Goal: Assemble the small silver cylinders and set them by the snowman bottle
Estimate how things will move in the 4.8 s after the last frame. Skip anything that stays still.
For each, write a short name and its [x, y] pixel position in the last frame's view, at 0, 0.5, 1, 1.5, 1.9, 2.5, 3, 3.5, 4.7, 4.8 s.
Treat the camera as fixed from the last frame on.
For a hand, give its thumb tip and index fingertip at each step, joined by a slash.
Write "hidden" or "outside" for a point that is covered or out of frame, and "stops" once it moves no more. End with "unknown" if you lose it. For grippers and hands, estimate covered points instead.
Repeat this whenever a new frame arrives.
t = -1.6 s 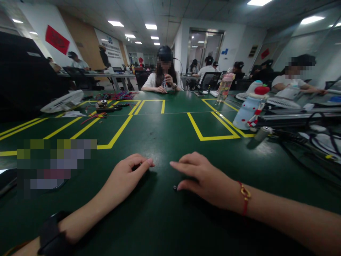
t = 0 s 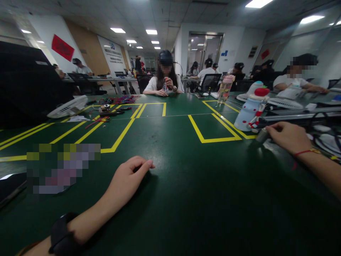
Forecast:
small silver cylinder: [262, 136] [244, 137] [183, 179] [183, 182] [188, 179] [180, 182] [187, 182] [257, 129] [261, 136] [261, 136]
left hand: [153, 161]/[153, 168] [152, 160]/[153, 168] [158, 166]/[161, 164] [170, 185]/[183, 173] [179, 198]/[184, 170] [178, 180]/[183, 179] [177, 189]/[180, 190] [157, 161]/[159, 164] [153, 162]/[154, 166] [153, 162]/[154, 167]
right hand: [267, 129]/[269, 130] [243, 140]/[249, 130] [185, 197]/[183, 179] [187, 197]/[182, 178] [191, 167]/[187, 169] [181, 200]/[182, 171] [190, 198]/[181, 176] [250, 133]/[256, 124] [266, 127]/[267, 129] [265, 128]/[267, 130]

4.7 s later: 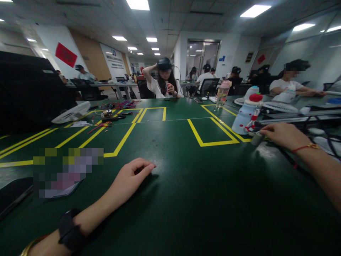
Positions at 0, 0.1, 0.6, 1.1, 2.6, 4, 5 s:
small silver cylinder: [257, 139] [257, 139] [257, 139] [257, 139] [183, 175] [251, 133] [252, 141]
left hand: [154, 165]/[155, 169] [154, 165]/[155, 170] [154, 165]/[155, 171] [154, 166]/[155, 171] [155, 168]/[156, 172] [171, 173]/[172, 170] [150, 166]/[151, 167]
right hand: [261, 130]/[263, 132] [261, 132]/[263, 133] [260, 132]/[263, 133] [259, 136]/[259, 132] [184, 190]/[181, 174] [243, 137]/[252, 130] [248, 126]/[247, 127]

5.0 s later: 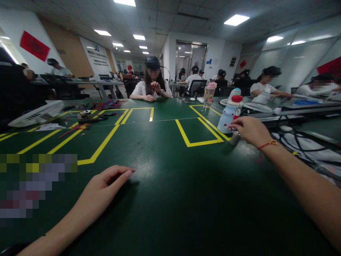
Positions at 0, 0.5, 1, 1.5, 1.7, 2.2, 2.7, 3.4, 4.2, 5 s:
small silver cylinder: [235, 139] [235, 139] [235, 139] [233, 138] [206, 142] [171, 184] [168, 185] stops
left hand: [132, 172]/[134, 172] [131, 173]/[133, 174] [131, 173]/[132, 174] [133, 173]/[135, 175] [133, 173]/[134, 174] [134, 173]/[134, 175] [134, 172]/[135, 175] [169, 179]/[172, 186] [168, 178]/[171, 183] [161, 170]/[165, 176]
right hand: [231, 125]/[230, 127] [238, 131]/[238, 131] [237, 133]/[240, 133] [231, 140]/[237, 134] [207, 137]/[209, 137] [176, 172]/[172, 170] [168, 204]/[165, 180] [169, 202]/[168, 176] [168, 204]/[166, 180] [169, 201]/[165, 179]

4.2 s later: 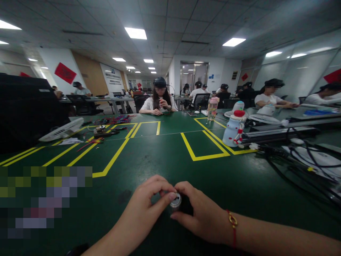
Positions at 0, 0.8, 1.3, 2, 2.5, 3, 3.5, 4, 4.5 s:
small silver cylinder: [175, 201] [175, 200] [177, 200] [215, 154] [244, 153] stops
left hand: [175, 193]/[177, 198] [168, 185]/[172, 191] [168, 193]/[173, 196] [171, 208]/[176, 210] [172, 211]/[177, 206] [172, 214]/[177, 205] [160, 186]/[162, 183] stops
right hand: [175, 221]/[172, 195] [176, 218]/[172, 195] [179, 216]/[173, 196] [211, 157]/[214, 150] [240, 150]/[246, 149] unknown

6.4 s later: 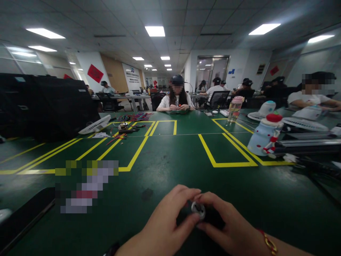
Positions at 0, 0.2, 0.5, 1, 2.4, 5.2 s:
small silver cylinder: [198, 210] [198, 214] [198, 213] [196, 212] [284, 180] [284, 180]
left hand: [193, 215]/[201, 193] [197, 224]/[205, 205] [199, 227]/[200, 207] [201, 227]/[199, 211] [186, 233]/[190, 189] [178, 204]/[183, 187]
right hand: [204, 226]/[196, 206] [200, 230]/[196, 210] [206, 228]/[198, 208] [201, 212]/[197, 212] [209, 212]/[203, 204] unknown

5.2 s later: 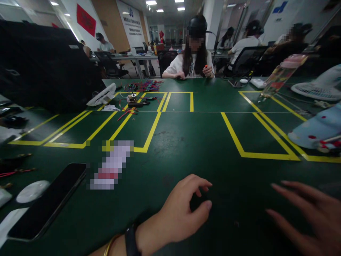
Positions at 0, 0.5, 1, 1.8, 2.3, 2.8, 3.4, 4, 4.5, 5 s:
small silver cylinder: outside outside outside outside [338, 188] [233, 214] [231, 209] [261, 190] hidden hidden
left hand: [207, 204]/[213, 187] [198, 186]/[201, 174] [200, 183]/[201, 173] [203, 188]/[202, 177] [203, 188]/[202, 177] [204, 187]/[203, 177] [235, 210]/[236, 210] [213, 206]/[210, 194] [193, 190]/[191, 187] [192, 188]/[190, 187]

